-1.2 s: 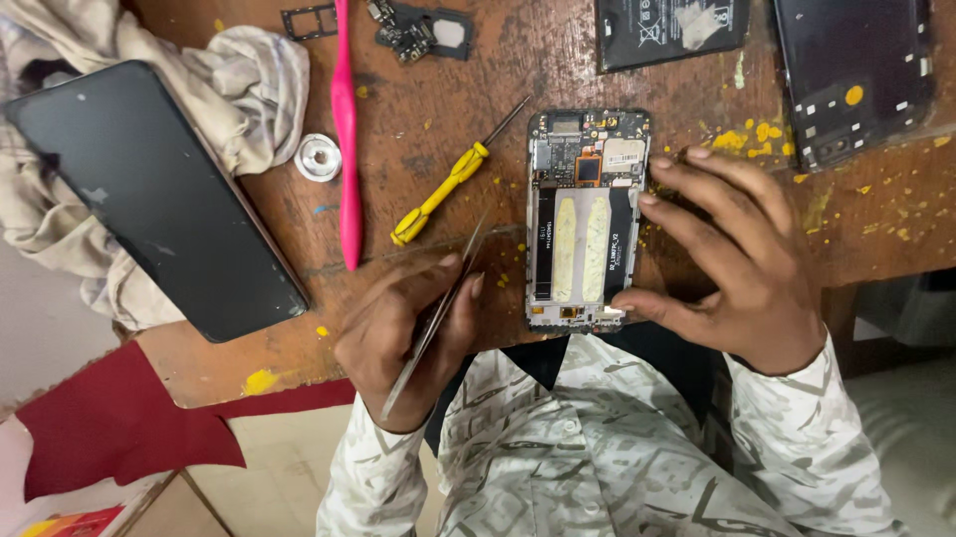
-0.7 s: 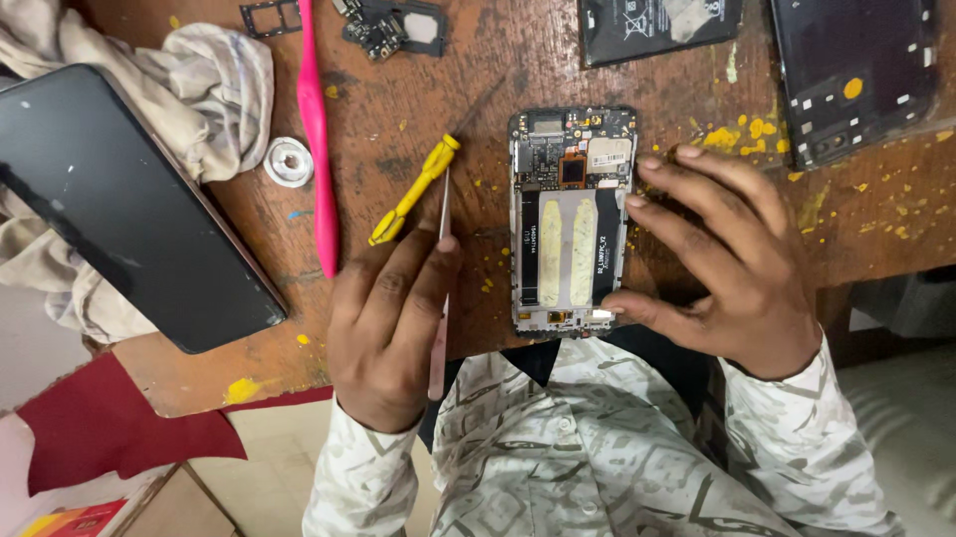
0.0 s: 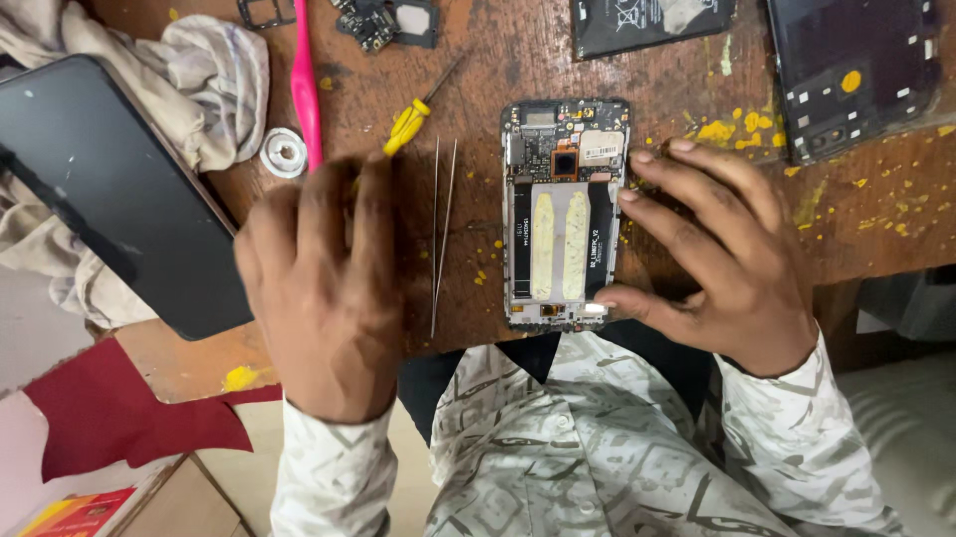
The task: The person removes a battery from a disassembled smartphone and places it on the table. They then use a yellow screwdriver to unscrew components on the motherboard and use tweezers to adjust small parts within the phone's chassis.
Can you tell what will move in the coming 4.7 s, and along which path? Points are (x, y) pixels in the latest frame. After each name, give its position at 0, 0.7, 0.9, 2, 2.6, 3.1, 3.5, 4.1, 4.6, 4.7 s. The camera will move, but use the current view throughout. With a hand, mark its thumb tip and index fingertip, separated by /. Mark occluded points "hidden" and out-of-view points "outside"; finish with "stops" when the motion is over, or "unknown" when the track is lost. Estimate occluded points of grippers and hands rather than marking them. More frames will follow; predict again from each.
yellow screwdriver: (406, 125) (575, 298) (569, 263) (637, 149) (639, 141) (717, 129) (711, 112) (722, 120) hidden hidden
left hand: (357, 223)/(357, 147) (527, 329)/(534, 282) (563, 334)/(583, 275) (635, 162)/(647, 96) (639, 153)/(648, 94) (709, 149)/(760, 94) (716, 128)/(770, 61) (712, 149)/(807, 76) (708, 150)/(783, 79) (710, 164)/(788, 89)
right hand: (592, 301)/(626, 201) (594, 296)/(617, 198) (600, 282)/(620, 191) (603, 286)/(634, 184) (603, 286)/(633, 182) (604, 284)/(638, 184) stops

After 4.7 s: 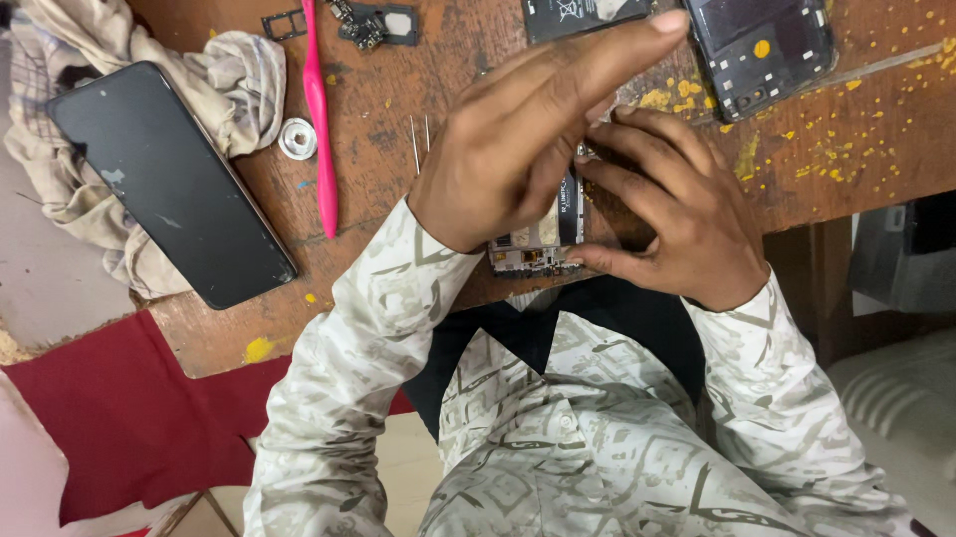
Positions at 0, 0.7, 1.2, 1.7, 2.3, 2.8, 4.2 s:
yellow screwdriver: hidden hidden hidden (631, 88) (599, 79) (589, 80) (501, 55)
left hand: (617, 123)/(636, 43) (624, 113)/(652, 31) (619, 106)/(628, 20) (617, 109)/(622, 20) (602, 104)/(616, 23) (583, 106)/(614, 15) (506, 19)/outside

